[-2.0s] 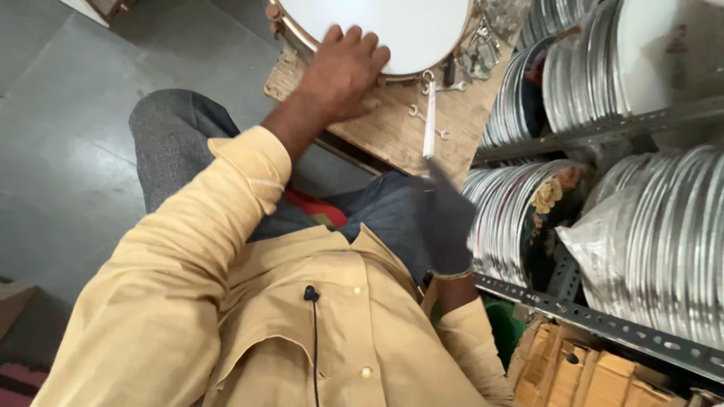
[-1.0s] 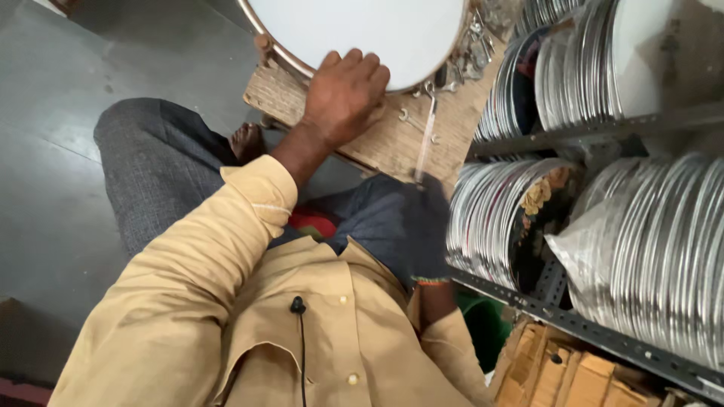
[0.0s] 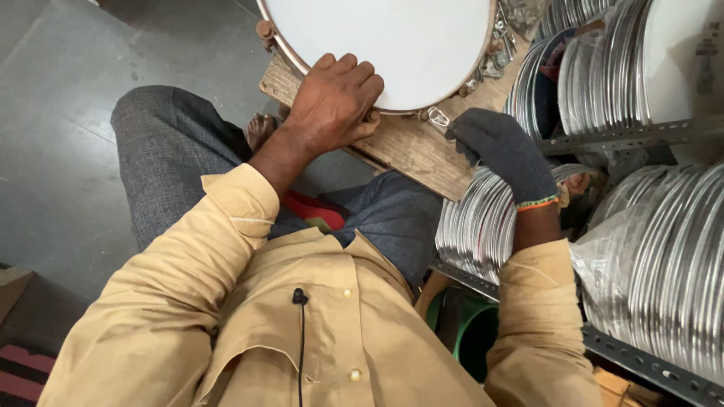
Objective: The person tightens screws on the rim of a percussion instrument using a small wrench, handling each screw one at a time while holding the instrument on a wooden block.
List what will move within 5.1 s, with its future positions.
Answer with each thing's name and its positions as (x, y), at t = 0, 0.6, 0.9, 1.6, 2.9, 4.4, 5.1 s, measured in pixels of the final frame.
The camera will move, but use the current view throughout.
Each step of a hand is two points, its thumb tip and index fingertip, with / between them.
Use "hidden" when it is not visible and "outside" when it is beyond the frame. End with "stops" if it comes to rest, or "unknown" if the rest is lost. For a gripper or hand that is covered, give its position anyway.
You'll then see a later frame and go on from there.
white-headed drum with metal rim: (379, 32) (378, 30) (380, 39) (374, 25) (373, 4) (368, 11) (369, 16)
long steel ring wrench: (481, 147) (478, 142) (409, 182) (487, 114) (475, 150) (468, 170) (480, 119)
left hand: (374, 112)/(369, 92) (375, 113)/(370, 94) (372, 116)/(369, 97) (372, 126)/(371, 105) (367, 123)/(364, 109) (369, 127)/(365, 109) (365, 123)/(361, 110)
right hand: (460, 126)/(453, 136) (451, 129)/(445, 135) (428, 144)/(412, 143) (466, 121)/(449, 115) (444, 132)/(440, 139) (458, 147)/(446, 152) (443, 128)/(444, 126)

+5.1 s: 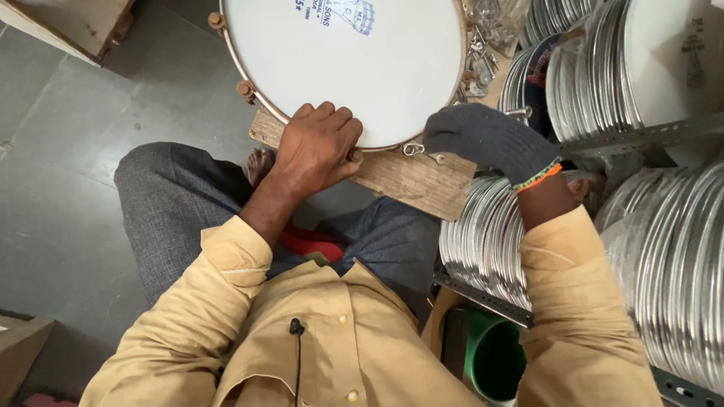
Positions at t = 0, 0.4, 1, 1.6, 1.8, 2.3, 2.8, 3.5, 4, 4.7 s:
long steel ring wrench: (467, 130) (399, 209) (461, 172) (445, 186) (391, 206) (446, 175) (460, 147) (458, 187) (466, 128) (387, 211)
left hand: (353, 150)/(347, 140) (356, 152)/(350, 138) (354, 148)/(348, 135) (357, 151)/(351, 137) (358, 151)/(353, 134) (366, 141)/(368, 133) (369, 143)/(366, 139) (365, 148)/(366, 141) (366, 140)/(367, 133) (364, 148)/(362, 143)
right hand: (432, 143)/(433, 140) (395, 177)/(385, 178) (432, 157)/(427, 155) (421, 165)/(414, 178) (412, 165)/(397, 170) (419, 165)/(413, 161) (424, 152)/(423, 150) (443, 164)/(434, 160) (420, 146)/(425, 146) (399, 174)/(386, 181)

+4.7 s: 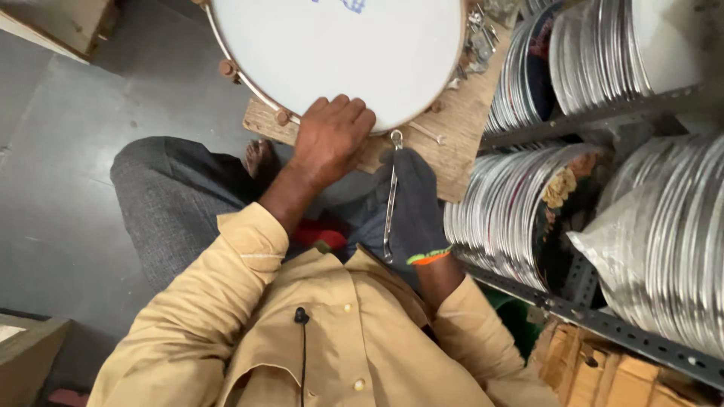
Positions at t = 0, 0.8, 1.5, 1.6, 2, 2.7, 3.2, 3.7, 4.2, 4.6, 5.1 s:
white-headed drum with metal rim: (337, 40) (337, 33) (353, 35) (365, 37) (336, 34) (361, 72) (343, 99) (337, 101) (348, 86) (341, 47) (347, 19)
long steel ring wrench: (391, 198) (456, 131) (406, 199) (424, 209) (445, 211) (416, 206) (410, 223) (409, 217) stops
left hand: (364, 134)/(363, 129) (362, 126)/(361, 122) (354, 130)/(357, 123) (353, 129)/(356, 123) (356, 132)/(359, 120) (398, 127)/(391, 118) (403, 131)/(394, 119) (400, 119)/(393, 110) (396, 140)/(396, 120) (401, 141)/(400, 126) (406, 145)/(405, 122)
right hand: (402, 160)/(388, 168) (417, 139)/(418, 140) (404, 173)/(390, 173) (419, 189)/(407, 185) (434, 190)/(426, 191) (421, 181)/(410, 172) (408, 211)/(404, 199) (410, 203)/(401, 197) (410, 210)/(403, 194) (406, 217)/(403, 194) (406, 215)/(404, 191)

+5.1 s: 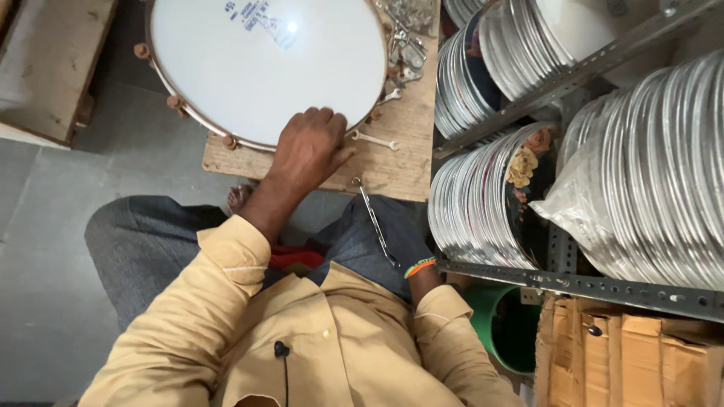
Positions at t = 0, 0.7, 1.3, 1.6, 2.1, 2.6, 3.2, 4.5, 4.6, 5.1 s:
left hand: (349, 153)/(343, 133) (340, 154)/(343, 139) (341, 149)/(331, 139) (332, 143)/(341, 137) (336, 149)/(343, 134) (338, 144)/(339, 134) (330, 149)/(339, 137) (331, 149)/(332, 144) stops

